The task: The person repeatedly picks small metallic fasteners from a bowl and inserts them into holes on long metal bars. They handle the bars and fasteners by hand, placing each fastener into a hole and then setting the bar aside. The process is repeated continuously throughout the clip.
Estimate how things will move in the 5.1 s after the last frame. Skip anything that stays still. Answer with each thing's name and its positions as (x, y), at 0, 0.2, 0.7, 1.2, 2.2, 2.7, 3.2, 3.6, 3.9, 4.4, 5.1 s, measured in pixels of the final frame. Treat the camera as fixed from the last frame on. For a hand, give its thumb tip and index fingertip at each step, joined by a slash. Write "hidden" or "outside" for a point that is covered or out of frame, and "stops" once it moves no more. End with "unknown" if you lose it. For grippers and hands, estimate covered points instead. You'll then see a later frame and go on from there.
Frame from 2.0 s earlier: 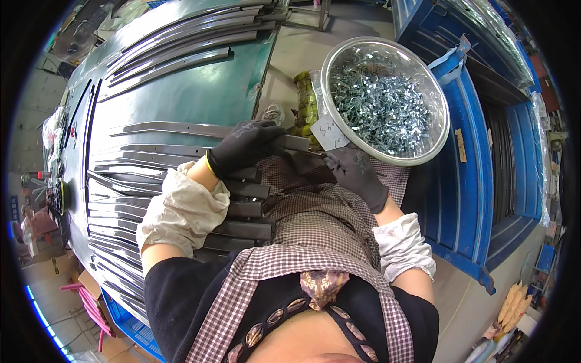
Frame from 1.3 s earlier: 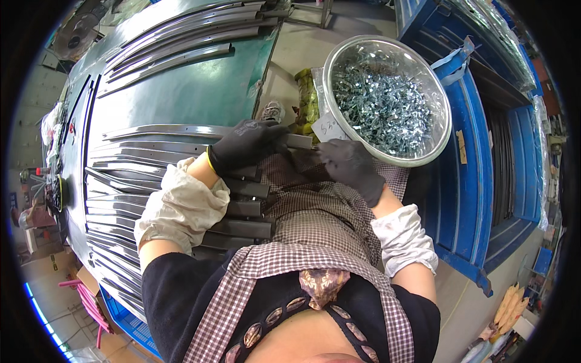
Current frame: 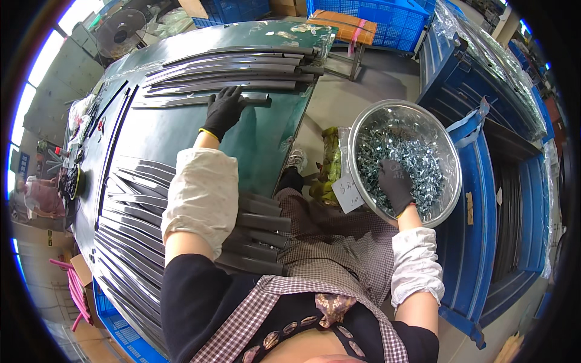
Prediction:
long dark metal bar: (197, 102) (204, 104) (244, 146) (245, 169) (245, 169) (244, 171) (242, 170) (241, 170) (240, 168) (207, 193) (206, 183)
small pliers: hidden hidden (396, 165) (339, 221) (334, 235) (336, 217) (342, 207) (344, 214) (337, 214) hidden hidden
left hand: (246, 104)/(243, 88) (252, 113)/(252, 101) (307, 175)/(309, 163) (318, 234)/(323, 224) (317, 227)/(323, 220) (304, 209)/(311, 192) (306, 207)/(313, 193) (306, 204)/(314, 191) (305, 206)/(314, 194) (286, 235)/(302, 214) (272, 90)/(263, 61)
right hand: (382, 170)/(383, 168) (382, 170)/(384, 168) (391, 168)/(394, 165) (334, 236)/(335, 207) (334, 242)/(337, 214) (341, 218)/(341, 199) (344, 211)/(345, 209) (345, 219)/(347, 214) (340, 219)/(344, 217) (385, 188)/(390, 183) (382, 186)/(385, 181)

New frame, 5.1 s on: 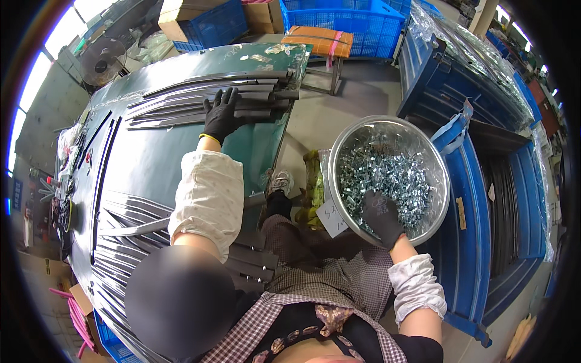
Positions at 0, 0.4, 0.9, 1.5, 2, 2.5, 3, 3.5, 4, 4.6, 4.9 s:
long dark metal bar: (198, 119) (203, 136) (217, 188) (219, 196) (219, 196) (219, 196) (218, 199) (214, 199) (219, 200) (216, 201) (215, 205)
small pliers: hidden (378, 188) (400, 188) (329, 254) (317, 257) (321, 251) (321, 237) (319, 232) (325, 232) (318, 236) (369, 221)
left hand: (247, 119)/(235, 89) (258, 153)/(254, 135) (278, 206)/(280, 192) (301, 274)/(311, 261) (303, 272)/(316, 270) (301, 254)/(314, 243) (285, 233)/(296, 217) (287, 237)/(297, 223) (292, 230)/(301, 210) (290, 235)/(303, 220) (291, 230)/(309, 211)
right hand: (367, 204)/(369, 199) (373, 188)/(371, 183) (392, 192)/(388, 189) (319, 261)/(316, 245) (308, 283)/(309, 250) (316, 262)/(321, 242) (321, 241)/(323, 222) (313, 238)/(314, 228) (333, 238)/(330, 230) (322, 241)/(325, 238) (363, 222)/(368, 218)

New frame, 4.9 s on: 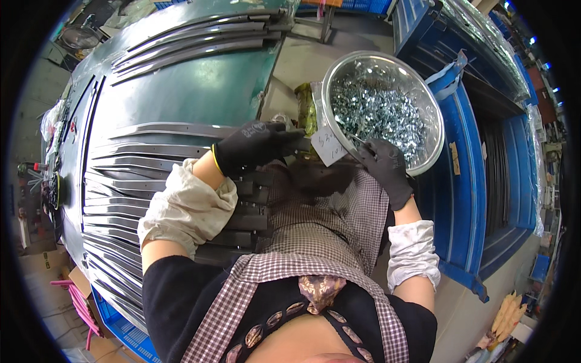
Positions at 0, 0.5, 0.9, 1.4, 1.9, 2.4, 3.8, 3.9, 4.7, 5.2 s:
long dark metal bar: (204, 130) (152, 172) hidden hidden hidden hidden hidden hidden hidden hidden
long dark metal bar: (184, 56) (184, 56) (184, 56) (204, 88) (218, 122) (220, 139) (222, 132) (221, 132) (211, 127) (182, 139)
small pliers: (365, 148) (370, 139) (374, 131) (380, 122) (361, 161) (342, 184) (335, 164) (336, 165) (363, 154) hidden
left hand: (285, 153)/(304, 132) (249, 192)/(271, 166) (234, 59)/(227, 43) (263, 103)/(260, 90) (282, 148)/(280, 134) (314, 210)/(311, 202) (286, 153)/(294, 141) (286, 153)/(294, 141) (276, 138)/(283, 124) (226, 121)/(221, 120)
right hand: (359, 148)/(364, 146) (368, 139)/(375, 130) (375, 132)/(376, 131) (371, 123)/(367, 120) (349, 165)/(345, 155) (324, 199)/(324, 177) (335, 163)/(335, 155) (336, 166)/(336, 159) (358, 156)/(362, 155) (357, 142)/(362, 129)

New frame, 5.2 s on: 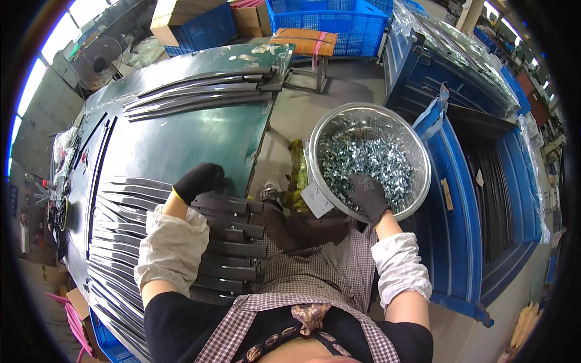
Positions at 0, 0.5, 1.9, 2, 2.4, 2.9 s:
long dark metal bar: (195, 105) (200, 108) (210, 179) stops
small pliers: hidden hidden (313, 236) (312, 237) (319, 212) (310, 206)
left hand: (226, 177)/(221, 176) (241, 100)/(242, 87) (285, 241)/(297, 230) (284, 240)/(297, 229) (278, 204)/(282, 186) (276, 208)/(284, 195)
right hand: (347, 193)/(352, 179) (357, 188)/(357, 187) (304, 247)/(302, 233) (305, 247)/(303, 232) (312, 219)/(314, 205) (304, 211)/(305, 203)

